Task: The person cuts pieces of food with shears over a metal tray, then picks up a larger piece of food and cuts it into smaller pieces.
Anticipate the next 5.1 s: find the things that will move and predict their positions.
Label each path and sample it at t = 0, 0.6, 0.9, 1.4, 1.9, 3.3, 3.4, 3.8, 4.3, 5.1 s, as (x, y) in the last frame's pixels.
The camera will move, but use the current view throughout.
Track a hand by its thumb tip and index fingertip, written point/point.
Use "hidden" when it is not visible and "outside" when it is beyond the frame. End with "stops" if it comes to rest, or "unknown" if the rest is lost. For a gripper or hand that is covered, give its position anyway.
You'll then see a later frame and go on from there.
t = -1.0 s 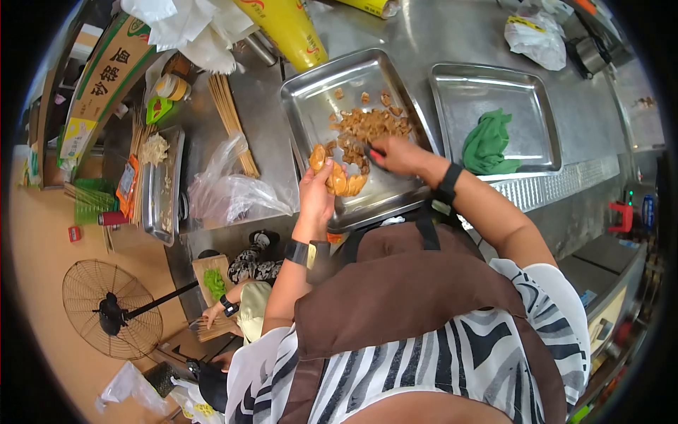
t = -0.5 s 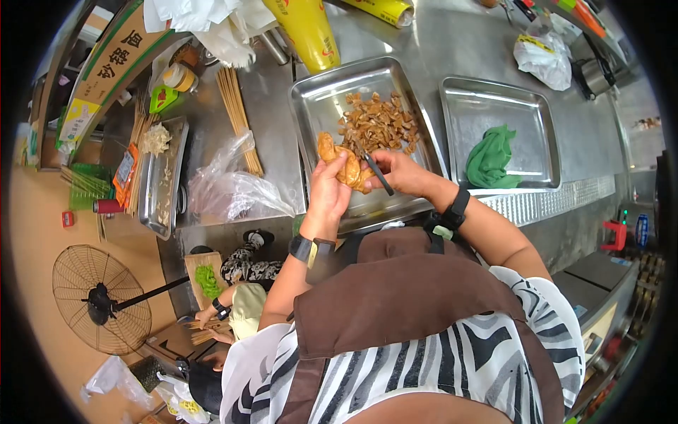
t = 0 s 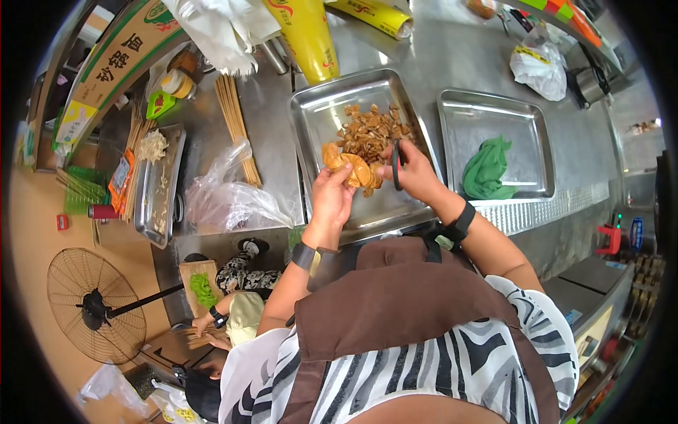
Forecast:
black and red kitchen shears: (396, 157) (387, 156) (388, 155) (385, 156) (394, 158) (399, 154) (400, 153) (399, 150) (416, 194) (406, 189)
large golden-brown piece of food: (351, 166) (353, 161) (354, 158) (357, 164) (366, 167) (375, 162) (376, 163) (379, 170) (369, 159) (375, 161)
left hand: (345, 163)/(344, 156) (348, 160)/(345, 151) (363, 167)/(362, 158) (365, 168)/(366, 161) (366, 164)/(365, 164) (386, 170)/(385, 167) (384, 172)/(385, 174) (382, 172)/(386, 178) (365, 155)/(371, 160) (376, 162)/(381, 169)
right hand: (379, 167)/(388, 155) (373, 172)/(373, 176) (376, 163)/(376, 165) (373, 164)/(375, 172) (380, 166)/(383, 160) (387, 165)/(390, 160) (389, 164)/(390, 159) (388, 164)/(389, 160) (403, 200)/(421, 204) (396, 198)/(417, 212)

